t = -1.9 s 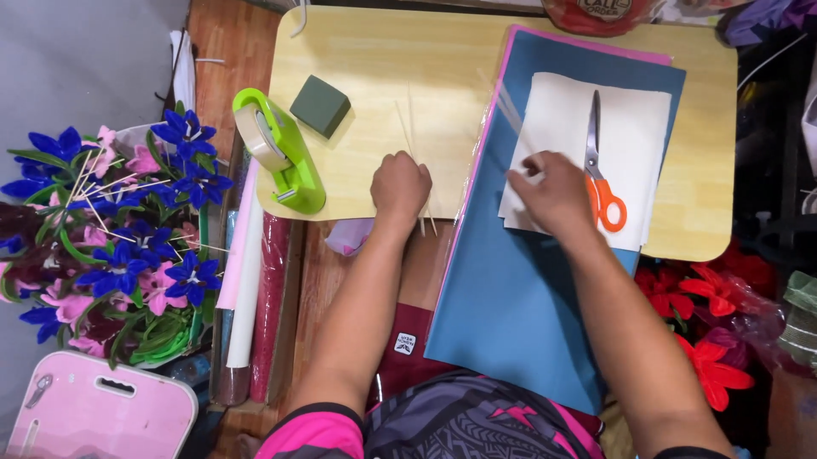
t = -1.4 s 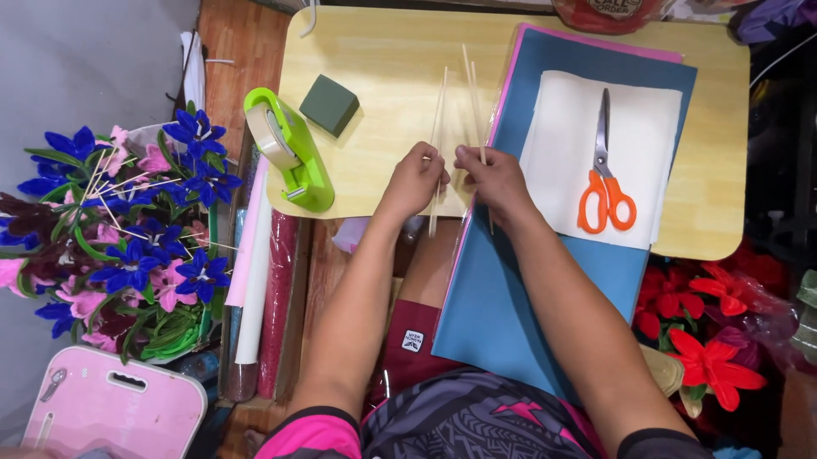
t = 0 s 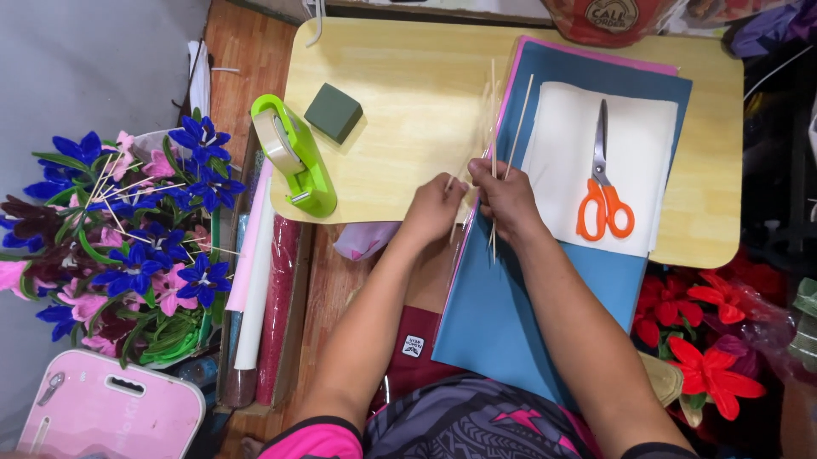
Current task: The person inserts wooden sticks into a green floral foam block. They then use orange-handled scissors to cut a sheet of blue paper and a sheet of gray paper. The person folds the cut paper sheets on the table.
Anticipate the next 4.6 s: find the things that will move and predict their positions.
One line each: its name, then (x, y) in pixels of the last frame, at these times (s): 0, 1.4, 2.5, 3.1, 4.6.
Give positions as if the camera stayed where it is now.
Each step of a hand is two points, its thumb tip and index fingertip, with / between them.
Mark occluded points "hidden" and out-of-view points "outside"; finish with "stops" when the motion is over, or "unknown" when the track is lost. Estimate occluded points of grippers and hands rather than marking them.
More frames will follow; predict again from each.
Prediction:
green floral foam block: (333, 112) (454, 158) (465, 204) (476, 196) (523, 250)
lime green tape dispenser: (294, 156) (294, 156) (302, 152) (331, 143) (331, 143)
thin wooden stick: (466, 166) (427, 110) (278, 154) (257, 178) (501, 179)
thin wooden stick: (494, 153) (574, 136) (524, 155) (551, 142) (639, 161)
left hand: (463, 186)/(460, 193) (462, 183)/(442, 151) (343, 199)/(318, 181) (339, 198)/(333, 197) (524, 273)/(517, 235)
right hand: (471, 166)/(473, 169) (540, 162)/(529, 175) (475, 199)/(516, 217) (493, 187)/(523, 210) (601, 174)/(608, 176)

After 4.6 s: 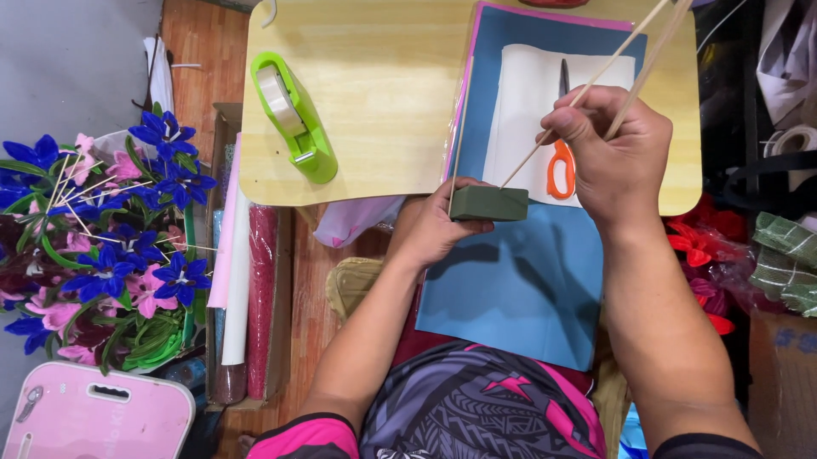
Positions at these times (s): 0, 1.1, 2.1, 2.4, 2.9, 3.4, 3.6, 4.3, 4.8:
green floral foam block: (489, 204) (482, 207) (468, 182) (475, 181) (471, 188) (474, 190) (474, 190) (475, 187) (496, 168)
thin wooden stick: (461, 134) (453, 136) (431, 124) (441, 123) (438, 126) (441, 127) (442, 126) (447, 121) (455, 111)
thin wooden stick: (585, 92) (537, 92) (484, 78) (495, 79) (488, 86) (494, 87) (495, 88) (494, 85) (514, 66)
thin wooden stick: hidden hidden hidden (585, 111) (650, 102) (653, 99) (653, 97) (622, 97) (626, 73)
left hand: (493, 228)/(484, 191) (490, 237)/(474, 193) (474, 205)/(461, 172) (481, 205)/(469, 170) (478, 212)/(467, 176) (480, 214)/(468, 177) (481, 215)/(469, 178) (481, 213)/(471, 176) (499, 194)/(484, 164)
right hand: (550, 110)/(558, 112) (497, 128)/(505, 129) (590, 95)/(576, 122) (579, 108)/(574, 112) (689, 70)/(671, 100) (684, 69)/(666, 102) (690, 64)/(671, 98) (605, 94)/(599, 126) (498, 192)/(517, 159)

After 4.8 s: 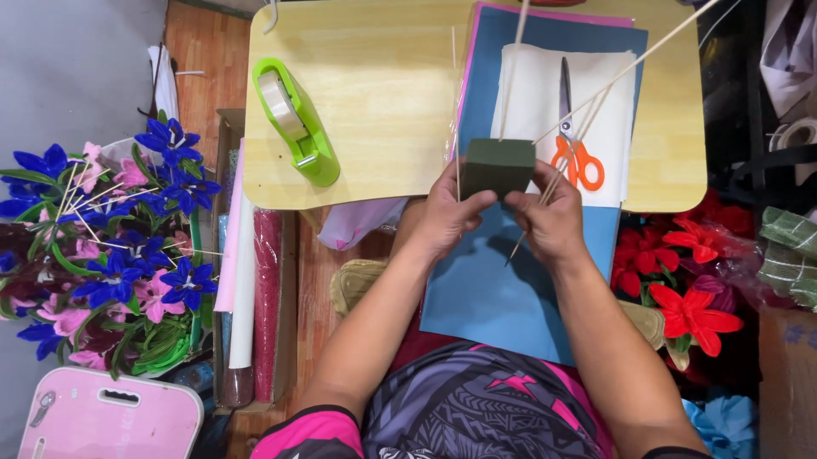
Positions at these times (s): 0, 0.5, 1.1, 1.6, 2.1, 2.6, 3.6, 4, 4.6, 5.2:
green floral foam block: (498, 168) (494, 197) (497, 189) (483, 188) (478, 189) (486, 152) (461, 155) (467, 162) (467, 161) (475, 164)
thin wooden stick: (456, 112) (355, 80) (371, 88) (374, 83) (370, 90) (412, 49) (395, 65) (410, 66) (409, 67) (449, 67)
thin wooden stick: (513, 66) (508, 89) (512, 84) (479, 81) (463, 77) (488, 50) (462, 61) (478, 67) (474, 67) (507, 62)
thin wooden stick: (625, 70) (633, 91) (630, 86) (592, 81) (586, 76) (585, 45) (549, 59) (574, 63) (564, 64) (587, 78)
thin wooden stick: (559, 172) (563, 172) (565, 170) (551, 169) (550, 170) (567, 152) (649, 165) (645, 149) (606, 107) (642, 116)
thin wooden stick: hidden hidden hidden hidden hidden hidden (723, 124) (703, 75) (634, 61) (597, 123)
left hand: (500, 194)/(486, 164) (384, 103)/(404, 77) (410, 118)/(431, 97) (419, 126)/(439, 104) (422, 143)/(448, 126) (504, 166)/(476, 139) (478, 166)/(456, 144) (485, 173)/(463, 153) (491, 167)/(462, 157) (515, 175)/(482, 157)
right hand: (500, 192)/(518, 158) (507, 221)/(509, 182) (505, 210)/(513, 181) (491, 206)/(498, 167) (491, 206)/(498, 167) (526, 174)/(531, 142) (651, 155)/(628, 162) (617, 142)/(598, 155) (589, 128)/(598, 110) (510, 151)/(510, 153)

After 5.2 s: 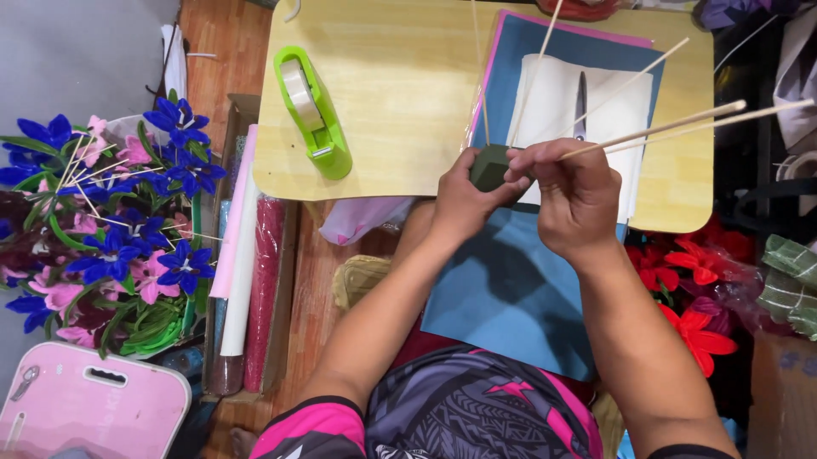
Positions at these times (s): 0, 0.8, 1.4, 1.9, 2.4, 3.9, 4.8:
green floral foam block: (493, 168) (498, 175) (482, 179) (429, 140) (407, 137) stops
orange-handled scissors: (580, 128) (580, 128) (580, 128) (580, 128) (580, 128) (655, 132) (588, 130)
thin wooden stick: (480, 70) (487, 77) (463, 73) (361, 74) (345, 88) stops
thin wooden stick: (535, 70) (546, 74) (528, 67) (406, 61) (390, 72) stops
thin wooden stick: (613, 93) (616, 105) (601, 103) (468, 61) (442, 63) stops
thin wooden stick: (664, 135) (673, 149) (650, 133) (451, 56) (421, 46) stops
thin wooden stick: (632, 136) (602, 104) (528, 109) (385, 71) (353, 43) stops
left hand: (533, 182)/(499, 163) (531, 189)/(504, 169) (505, 188)/(492, 166) (430, 134)/(409, 130) (493, 178)/(484, 162) (502, 167)/(510, 146) (523, 171)/(518, 151)
right hand: (537, 158)/(536, 160) (529, 145)/(525, 149) (492, 153)/(490, 152) (529, 229)/(548, 200) (606, 192)/(628, 173) (613, 176)/(645, 152) (554, 176)/(577, 151)

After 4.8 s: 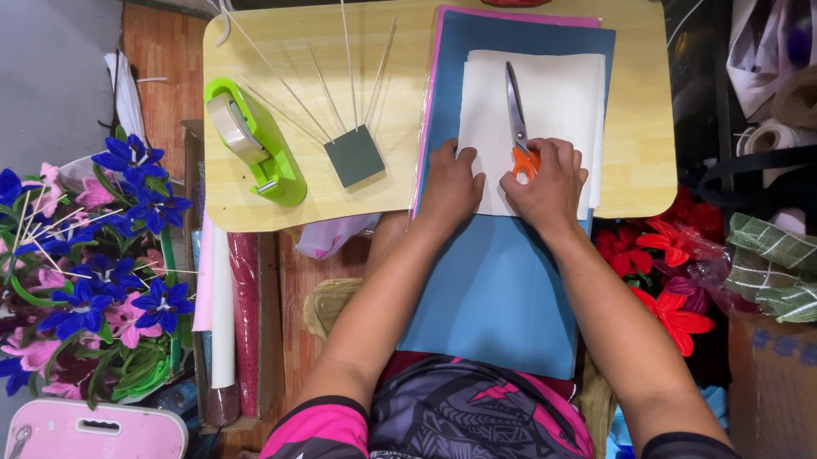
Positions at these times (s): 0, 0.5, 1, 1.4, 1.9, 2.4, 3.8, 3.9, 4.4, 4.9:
orange-handled scissors: (521, 143) (518, 149) (518, 151) (518, 150) (520, 140) (524, 164) (569, 265) (569, 265) hidden hidden
folded blue paper sheets: (502, 226) (502, 226) (502, 226) (502, 226) (502, 226) (502, 213) (449, 276) (475, 242) (504, 224) (503, 218)
folded white paper sheets: (530, 133) (537, 134) (534, 134) (538, 133) (550, 142) (550, 142) (550, 142) (550, 142) hidden hidden
left hand: (479, 174)/(472, 153) (494, 136)/(477, 136) (492, 155)/(464, 126) (494, 154)/(472, 129) (495, 214)/(495, 190) (444, 216)/(417, 188) (413, 223)/(378, 223) (407, 179)/(372, 172) (480, 285)/(475, 261) (543, 387)/(543, 374)
right hand: (511, 177)/(530, 148) (508, 178)/(530, 151) (498, 191)/(538, 152) (500, 185)/(527, 152) (502, 178)/(529, 147) (503, 190)/(541, 155) (580, 208)/(477, 182) (548, 247)/(517, 205) (555, 252)/(558, 241) (571, 244)/(568, 232)

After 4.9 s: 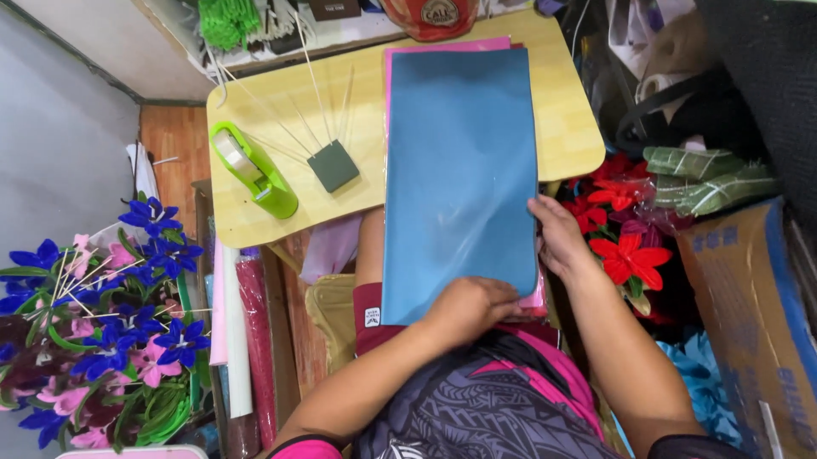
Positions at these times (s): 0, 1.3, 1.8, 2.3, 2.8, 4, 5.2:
left hand: (520, 309)/(520, 302) (471, 273)/(467, 243) (480, 280)/(479, 289) (472, 282)/(468, 273) (435, 260)/(442, 248) (450, 267)/(434, 262) (447, 257)/(412, 260)
right hand: (530, 202)/(528, 196) (513, 254)/(513, 256) (496, 260)/(507, 260) (496, 262)/(509, 262) stops

